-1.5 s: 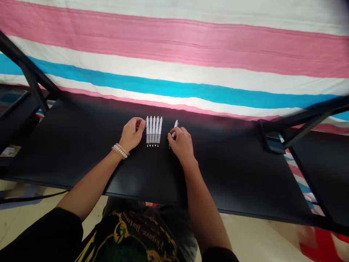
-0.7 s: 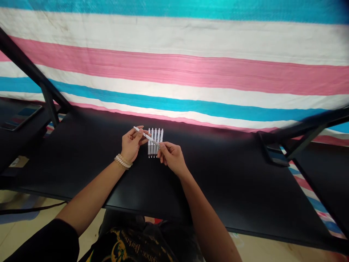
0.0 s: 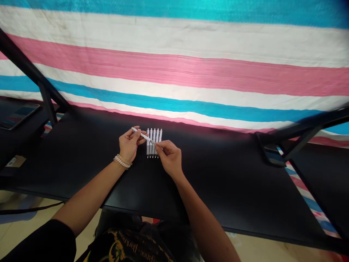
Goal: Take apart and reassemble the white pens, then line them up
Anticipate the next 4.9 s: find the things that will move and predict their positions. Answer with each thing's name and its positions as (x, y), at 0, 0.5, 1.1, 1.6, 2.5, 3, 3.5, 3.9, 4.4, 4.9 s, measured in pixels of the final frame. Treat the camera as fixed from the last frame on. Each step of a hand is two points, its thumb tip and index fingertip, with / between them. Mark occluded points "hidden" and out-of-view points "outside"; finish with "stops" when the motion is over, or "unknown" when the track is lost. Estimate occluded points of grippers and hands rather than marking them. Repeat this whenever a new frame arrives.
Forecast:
white pen with grey grip: (145, 137) (145, 136) (143, 134) (146, 137) (147, 137) (146, 136) (146, 136) (146, 137) (135, 147) (127, 138)
left hand: (141, 129)/(140, 127) (141, 129)/(140, 129) (137, 127)/(136, 129) (142, 129)/(141, 130) (142, 130)/(142, 131) (140, 128)/(140, 129) (140, 128)/(139, 129) (141, 129)/(140, 130) (130, 127)/(135, 130) (123, 120)/(127, 124)
right hand: (157, 146)/(155, 143) (158, 145)/(156, 140) (169, 146)/(158, 138) (161, 148)/(153, 140) (158, 147)/(155, 144) (157, 146)/(157, 141) (158, 146)/(158, 144) (157, 146)/(155, 150) (160, 144)/(157, 147) (161, 145)/(162, 142)

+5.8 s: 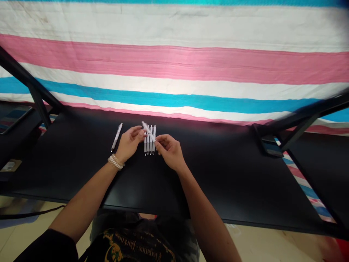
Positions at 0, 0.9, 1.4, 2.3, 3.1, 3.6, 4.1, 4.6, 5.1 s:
white pen with grey grip: (150, 134) (141, 135) (142, 136) (136, 131) (144, 137) (143, 136) (143, 135) (130, 146) (125, 144)
left hand: (144, 131)/(144, 127) (137, 127)/(138, 129) (139, 128)/(139, 129) (131, 125)/(132, 127) (141, 129)/(141, 131) (139, 128)/(139, 129) (139, 127)/(139, 129) (127, 124)/(135, 130) (117, 120)/(130, 124)
right hand: (155, 142)/(156, 140) (155, 141)/(152, 137) (155, 141)/(153, 140) (165, 139)/(158, 134) (158, 142)/(156, 134) (156, 142)/(157, 135) (155, 143)/(155, 137) (156, 140)/(154, 142) (157, 141)/(156, 143)

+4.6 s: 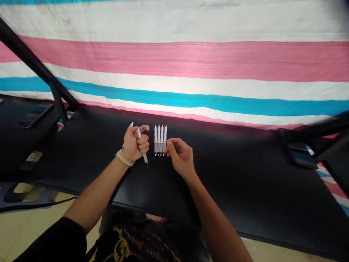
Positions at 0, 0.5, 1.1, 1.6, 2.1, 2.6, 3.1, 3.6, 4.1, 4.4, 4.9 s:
white pen with grey grip: (142, 146) (137, 144) (124, 125) (127, 128) (122, 136) stops
white pen with grey grip: (165, 140) (165, 140) (165, 140) (165, 140) (172, 139) (155, 137) (154, 137) (155, 137) (156, 138) (156, 137) (153, 135)
left hand: (139, 124)/(147, 130) (129, 120)/(142, 123) (127, 121)/(125, 118) (127, 125)/(127, 125) (149, 131)/(149, 127) (153, 130)/(152, 128) (149, 128)/(147, 127) (148, 128)/(146, 127) (149, 128)/(146, 127) (148, 128)/(146, 127) (145, 126)/(145, 127)
right hand: (168, 142)/(166, 143) (169, 142)/(168, 145) (167, 148)/(165, 145) (166, 146)/(163, 146) (169, 146)/(169, 143) (163, 144)/(160, 143) (164, 145)/(162, 139) (165, 144)/(162, 141) (164, 145)/(164, 139) (164, 146)/(160, 140) (166, 145)/(161, 140)

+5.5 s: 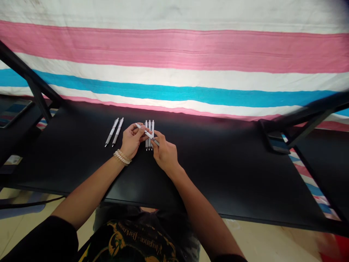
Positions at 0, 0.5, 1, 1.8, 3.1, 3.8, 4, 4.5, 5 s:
white pen with grey grip: (148, 134) (149, 135) (146, 133) (142, 130) (128, 140) (130, 132) (132, 129) (124, 126) (119, 128)
left hand: (145, 126)/(143, 125) (145, 126)/(144, 125) (144, 126)/(143, 124) (139, 122)/(136, 122) (125, 119)/(131, 121) (138, 127)/(135, 121) (136, 132)/(141, 128) (127, 130)/(131, 124) (138, 129)/(141, 124)
right hand: (153, 141)/(154, 130) (153, 140)/(152, 132) (153, 137)/(154, 131) (154, 138)/(153, 136) (156, 135)/(154, 137) (154, 141)/(152, 140) (152, 143)/(151, 144) (155, 144)/(152, 143) (157, 143)/(156, 141)

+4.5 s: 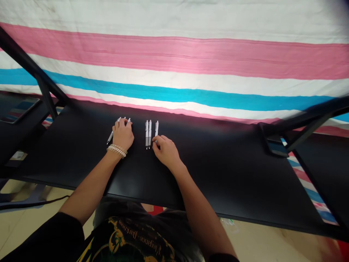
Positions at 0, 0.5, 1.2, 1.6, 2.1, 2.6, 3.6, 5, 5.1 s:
white pen with grey grip: (156, 133) (159, 133) (146, 131) (145, 131) (145, 130) (145, 131) (138, 125) (147, 130) (147, 130)
left hand: (129, 129)/(133, 123) (140, 128)/(142, 123) (141, 124)/(140, 123) (141, 124)/(139, 125) (140, 124)/(138, 125) (141, 125)/(139, 124) (133, 120)/(132, 122) (141, 124)/(140, 124) (142, 124)/(140, 124)
right hand: (155, 143)/(153, 143) (158, 142)/(157, 140) (156, 136)/(152, 141) (156, 138)/(154, 134) (156, 136)/(155, 133) (156, 138)/(152, 132) (160, 136)/(156, 130) (158, 137)/(160, 129) (159, 136)/(161, 128)

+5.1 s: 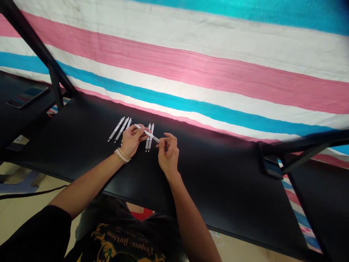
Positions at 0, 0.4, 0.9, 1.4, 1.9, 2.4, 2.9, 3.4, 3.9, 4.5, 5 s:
white pen with grey grip: (149, 134) (148, 133) (146, 134) (134, 141) (133, 139) (138, 129) (131, 122) stops
left hand: (145, 126)/(143, 126) (144, 126)/(142, 126) (143, 125)/(142, 124) (132, 121)/(135, 131) (133, 121)/(135, 126) (139, 134)/(145, 129) (140, 132)/(142, 127) (143, 125)/(142, 122) (141, 124)/(141, 123) stops
right hand: (160, 141)/(163, 134) (159, 141)/(163, 135) (157, 141)/(159, 136) (165, 136)/(163, 138) (158, 140)/(156, 140) (150, 148)/(149, 149) (152, 147)/(151, 147) (151, 144)/(150, 141) (157, 140)/(153, 138) (155, 141)/(154, 137) (154, 143)/(153, 138)

